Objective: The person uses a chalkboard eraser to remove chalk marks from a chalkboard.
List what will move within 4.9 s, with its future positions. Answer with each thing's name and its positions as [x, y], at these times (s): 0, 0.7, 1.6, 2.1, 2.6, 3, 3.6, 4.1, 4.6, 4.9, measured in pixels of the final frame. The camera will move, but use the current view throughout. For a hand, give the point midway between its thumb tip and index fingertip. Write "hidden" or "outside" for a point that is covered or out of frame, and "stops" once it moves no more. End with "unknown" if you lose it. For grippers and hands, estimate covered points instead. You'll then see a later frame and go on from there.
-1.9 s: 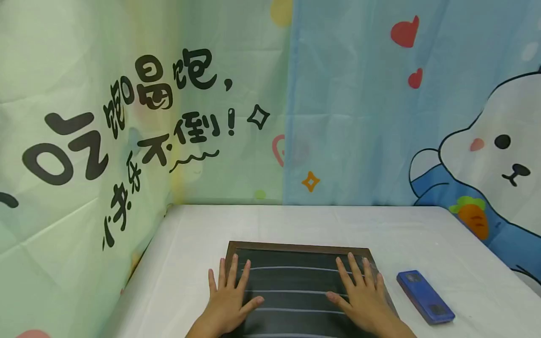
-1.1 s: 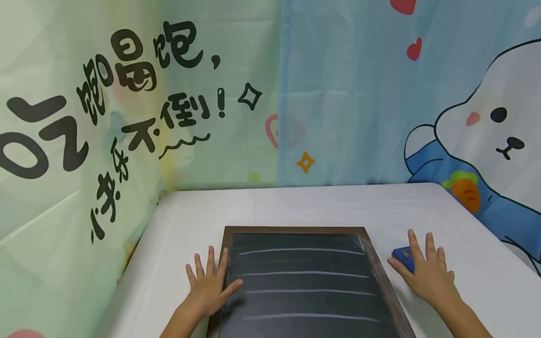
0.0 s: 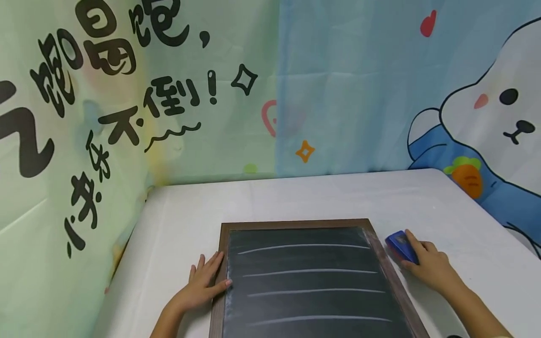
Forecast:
blue chalkboard eraser: [408, 252] hidden [361, 241] [330, 241] [294, 243] [271, 245] [252, 251] [258, 252] [319, 243] [349, 242]

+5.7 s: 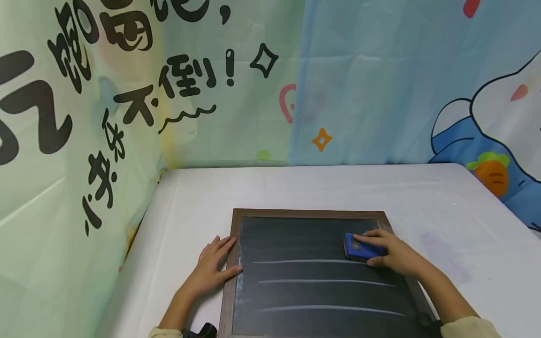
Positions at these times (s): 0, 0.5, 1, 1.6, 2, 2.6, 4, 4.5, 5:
blue chalkboard eraser: [368, 248] [371, 262] [370, 261] [353, 260] [331, 259] [287, 260] [280, 262] [308, 262] [335, 263]
right hand: [370, 244] [374, 257] [372, 255] [355, 254] [334, 252] [294, 254] [289, 256] [316, 257] [341, 258]

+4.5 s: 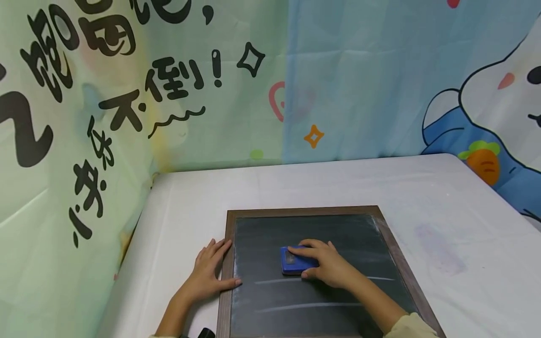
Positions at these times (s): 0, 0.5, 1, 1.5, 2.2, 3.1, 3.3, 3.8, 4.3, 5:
blue chalkboard eraser: [303, 260] [330, 259] [367, 258] [367, 259] [373, 272] [320, 275] [302, 277] [272, 281] [255, 284] [299, 281]
right hand: [311, 255] [336, 254] [368, 253] [369, 255] [375, 265] [323, 268] [309, 270] [280, 275] [266, 279] [308, 276]

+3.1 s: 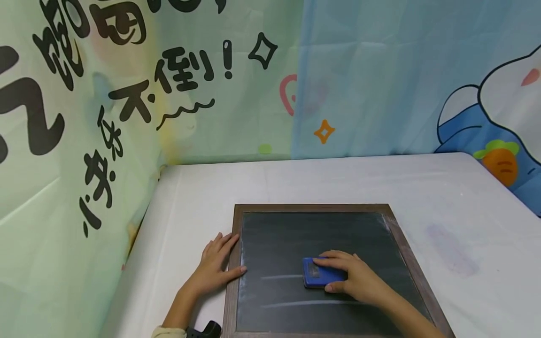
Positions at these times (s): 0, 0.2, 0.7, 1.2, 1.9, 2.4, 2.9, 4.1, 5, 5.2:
blue chalkboard eraser: [329, 273] [311, 275] [280, 278] [263, 280] [308, 279] [369, 279] [387, 279] [391, 299] [352, 296] [341, 296]
right hand: [332, 266] [318, 268] [288, 272] [274, 276] [317, 275] [376, 273] [394, 275] [395, 292] [356, 288] [344, 288]

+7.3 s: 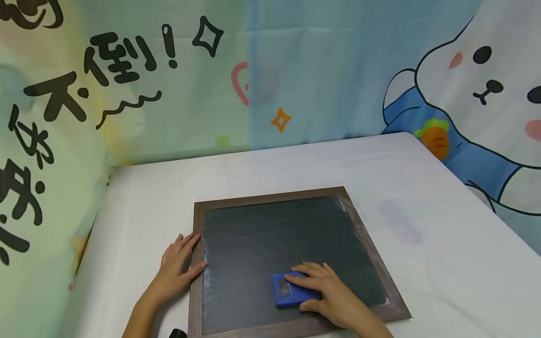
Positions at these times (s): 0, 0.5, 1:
blue chalkboard eraser: [298, 288] [335, 285] [353, 282]
right hand: [306, 283] [342, 278] [360, 274]

